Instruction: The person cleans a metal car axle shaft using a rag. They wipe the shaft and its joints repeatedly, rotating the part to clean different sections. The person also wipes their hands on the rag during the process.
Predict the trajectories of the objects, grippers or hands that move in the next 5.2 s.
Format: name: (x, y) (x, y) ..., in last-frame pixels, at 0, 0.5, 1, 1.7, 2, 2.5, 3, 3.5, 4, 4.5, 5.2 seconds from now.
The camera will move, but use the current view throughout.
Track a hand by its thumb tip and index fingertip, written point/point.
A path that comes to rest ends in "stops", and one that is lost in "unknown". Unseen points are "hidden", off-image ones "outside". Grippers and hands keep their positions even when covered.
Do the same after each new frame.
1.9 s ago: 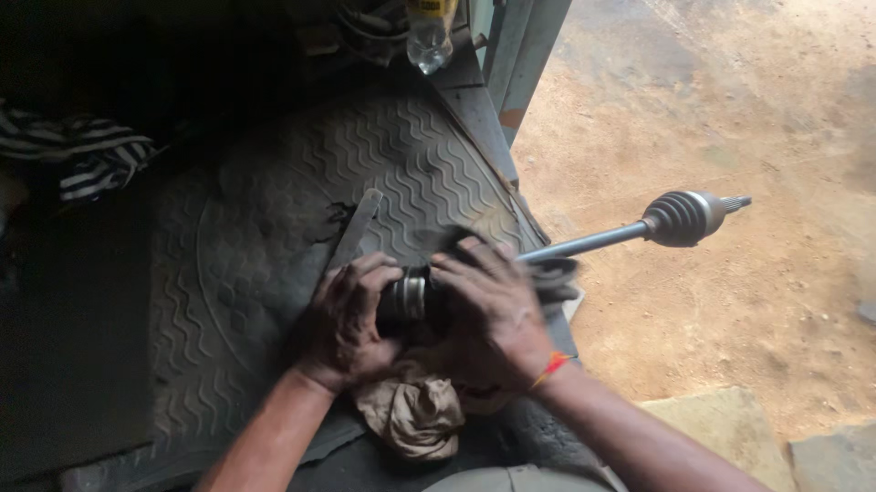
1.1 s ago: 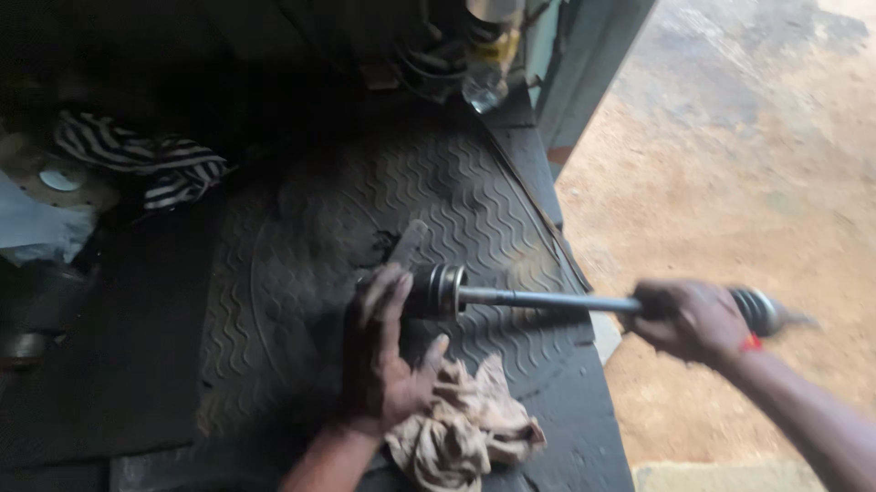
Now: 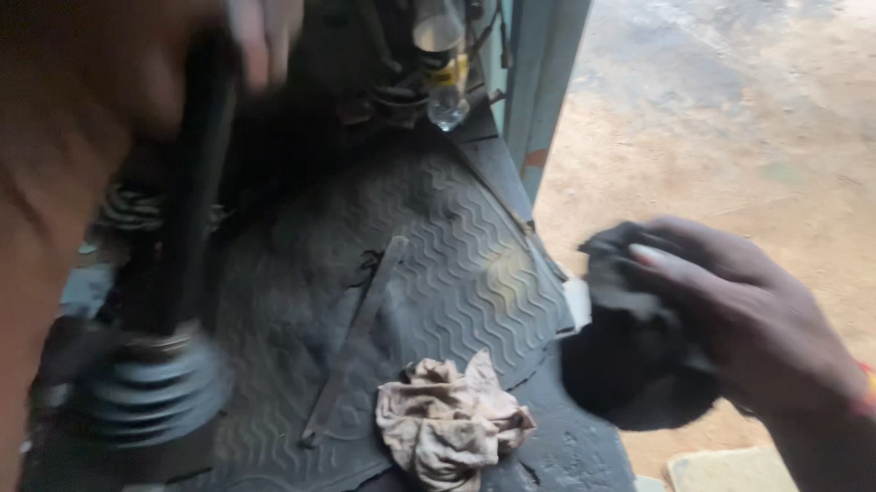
metal axle shaft with rubber boot: (203, 150) (383, 318) (398, 307) (395, 310) (387, 308) (384, 316) (389, 359) (387, 359) (380, 363) (378, 383) (379, 375)
dark grey rag: (632, 342) (714, 414) (677, 351) (586, 256) (636, 258) (584, 299) (584, 283) (646, 336) (539, 310) (598, 308) (569, 308)
left hand: outside (482, 308)/(455, 301) (570, 329)/(537, 242) (535, 310)/(522, 253) (522, 314)/(509, 261) (520, 317)/(537, 262) (551, 366)/(531, 294) (543, 369)/(531, 283) (522, 331)/(523, 292) (529, 368)/(529, 299) (540, 364)/(527, 297)
right hand: (648, 245)/(611, 233) (740, 353)/(707, 351) (723, 315)/(697, 302) (582, 289)/(575, 259) (618, 281)/(614, 251) (569, 288)/(565, 274) (582, 325)/(574, 290) (646, 308)/(623, 306) (541, 359)/(535, 317) (606, 277)/(593, 288) (578, 338)/(583, 310)

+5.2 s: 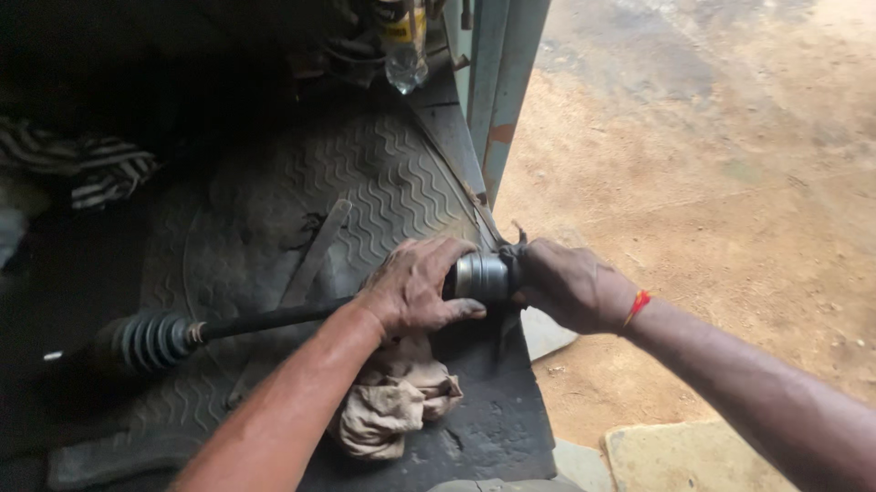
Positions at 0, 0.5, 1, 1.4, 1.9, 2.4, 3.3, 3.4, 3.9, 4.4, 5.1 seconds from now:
metal axle shaft with rubber boot: (315, 312) (330, 320) (340, 319) (342, 318) (342, 322) (326, 326) (306, 327) (296, 331) (338, 328) (363, 248) (367, 246)
dark grey rag: (517, 267) (526, 265) (528, 266) (581, 252) (490, 266) (497, 267) (608, 277) (588, 285) (570, 292) (576, 300) (577, 240)
left hand: (477, 315)/(474, 249) (490, 314)/(464, 225) (494, 314)/(475, 245) (492, 316)/(476, 246) (491, 293)/(473, 254) (472, 286)/(464, 243) (492, 312)/(458, 241) (483, 315)/(444, 220) (327, 350)/(303, 341) (384, 292)/(357, 244) (520, 291)/(521, 228)
right hand: (523, 296)/(530, 269) (538, 277)/(531, 263) (535, 263)/(532, 259) (570, 235)/(555, 232) (504, 278)/(489, 232) (514, 357)/(498, 325) (636, 242)/(611, 246) (625, 247)/(597, 252) (550, 251)/(548, 275) (580, 266)/(570, 266) (547, 284)/(567, 248)

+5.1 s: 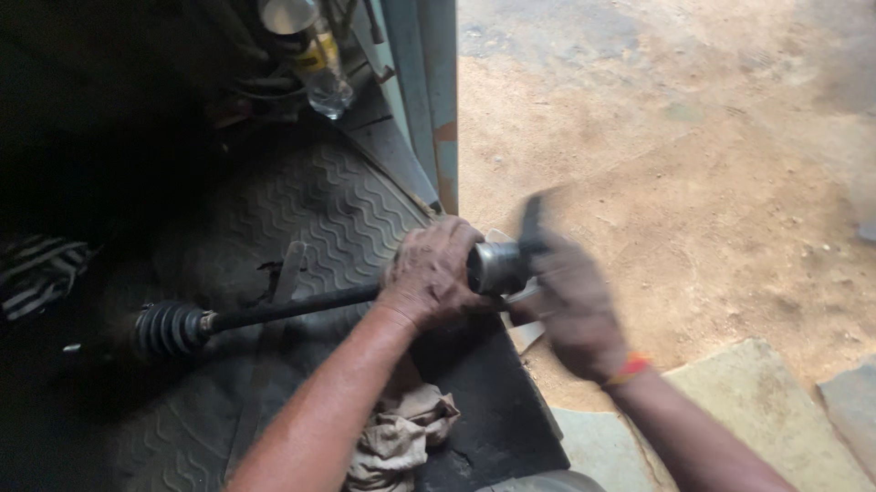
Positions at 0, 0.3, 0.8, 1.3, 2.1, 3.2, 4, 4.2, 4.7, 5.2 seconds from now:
metal axle shaft with rubber boot: (326, 301) (300, 317) (306, 311) (319, 300) (325, 307) (313, 318) (321, 327) (302, 331) (306, 339) (310, 331)
dark grey rag: (534, 246) (488, 265) (523, 250) (526, 254) (568, 276) (559, 279) (479, 255) (473, 256) (511, 259) (539, 240)
left hand: (493, 304)/(478, 241) (499, 290)/(467, 249) (494, 312)/(474, 239) (507, 301)/(480, 240) (497, 306)/(491, 238) (465, 283)/(468, 233) (473, 275)/(462, 242) (474, 279)/(459, 240) (496, 300)/(468, 239) (495, 295)/(468, 237)
right hand: (516, 297)/(526, 255) (492, 253)/(482, 236) (502, 235)/(495, 235) (518, 295)/(530, 245) (551, 294)/(541, 290) (552, 249)/(536, 239) (472, 316)/(484, 251) (481, 284)/(489, 235) (474, 229)/(471, 242) (530, 256)/(524, 218)

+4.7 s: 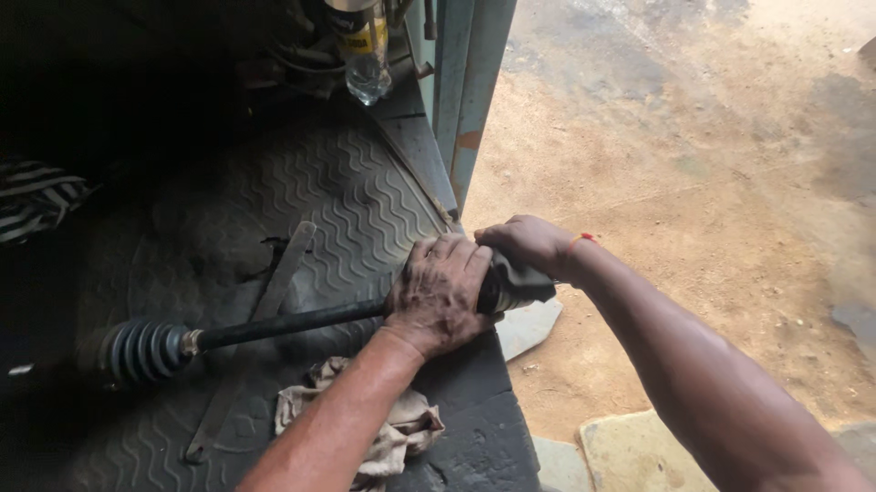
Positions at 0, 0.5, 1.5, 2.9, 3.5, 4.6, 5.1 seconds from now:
metal axle shaft with rubber boot: (308, 320) (312, 312) (321, 313) (320, 329) (315, 334) (298, 350) (303, 347)
dark grey rag: (520, 279) (557, 267) (550, 290) (491, 259) (569, 305) (498, 252) (498, 268)
left hand: (503, 317)/(487, 252) (501, 312)/(487, 249) (499, 320)/(490, 251) (468, 321)/(428, 307) (461, 330)/(432, 308) (414, 303)/(382, 304) (399, 306)/(388, 303)
right hand: (490, 243)/(484, 254) (544, 281)/(546, 242) (536, 316)/(522, 292) (497, 243)/(492, 240) (579, 251)/(548, 277) (494, 281)/(492, 231) (465, 218)/(469, 229)

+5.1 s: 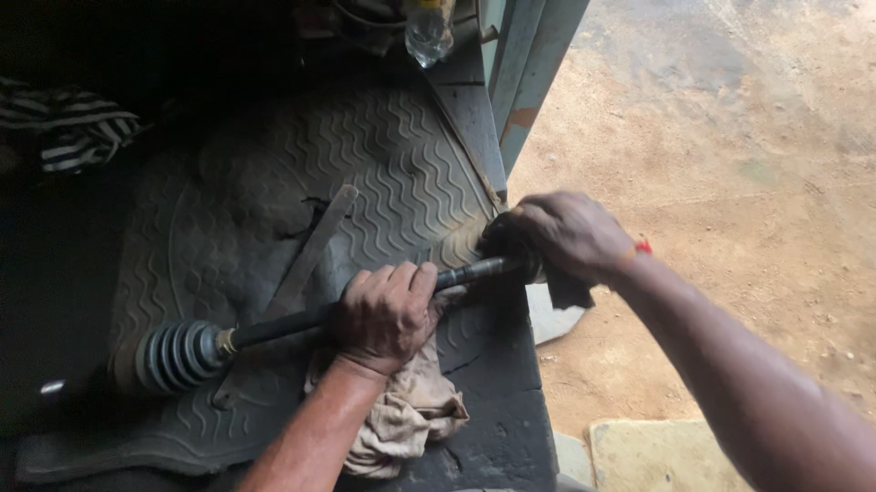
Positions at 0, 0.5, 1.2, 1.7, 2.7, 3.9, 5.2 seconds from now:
dark grey rag: (541, 260) (585, 242) (526, 243) (656, 235) (642, 276) (409, 228) (409, 228)
beige rag: (400, 413) (400, 413) (400, 413) (400, 413) (400, 413) (401, 390) (541, 292)
left hand: (436, 285)/(425, 280) (445, 297)/(427, 280) (459, 292)/(423, 289) (461, 295)/(424, 289) (459, 293)/(425, 283) (366, 380)/(395, 366) (753, 428)/(711, 268)
right hand: (516, 202)/(516, 214) (546, 210)/(550, 221) (539, 262)/(536, 220) (686, 239)/(669, 234) (630, 283)/(620, 263) (698, 287)/(520, 242) (669, 294)/(601, 258)

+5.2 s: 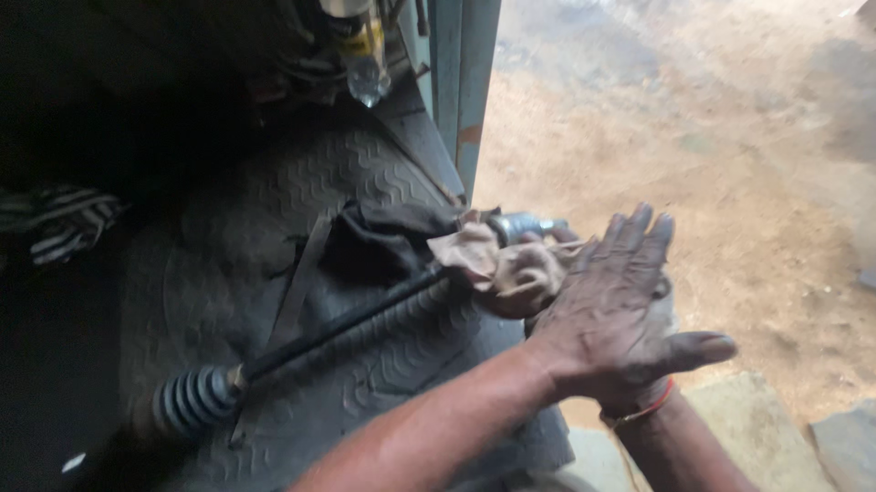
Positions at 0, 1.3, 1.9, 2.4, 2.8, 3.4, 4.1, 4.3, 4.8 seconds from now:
beige rag: (517, 269) (489, 219) (582, 265) (537, 232) (589, 293) (574, 291) (563, 311) (585, 264) (589, 297)
left hand: (715, 332)/(652, 211) (481, 178)/(520, 182) (590, 243)/(587, 243) (481, 186)/(546, 184) (537, 234)/(588, 242) (554, 251)/(592, 253) (565, 287)/(610, 303) (597, 358)/(626, 271) (671, 408)/(618, 253)
right hand: (620, 239)/(559, 226) (695, 234)/(512, 199) (657, 212)/(540, 234) (772, 218)/(649, 196) (664, 254)/(607, 125) (702, 270)/(624, 144) (546, 259)/(558, 245) (664, 193)/(612, 203) (636, 221)/(606, 236)

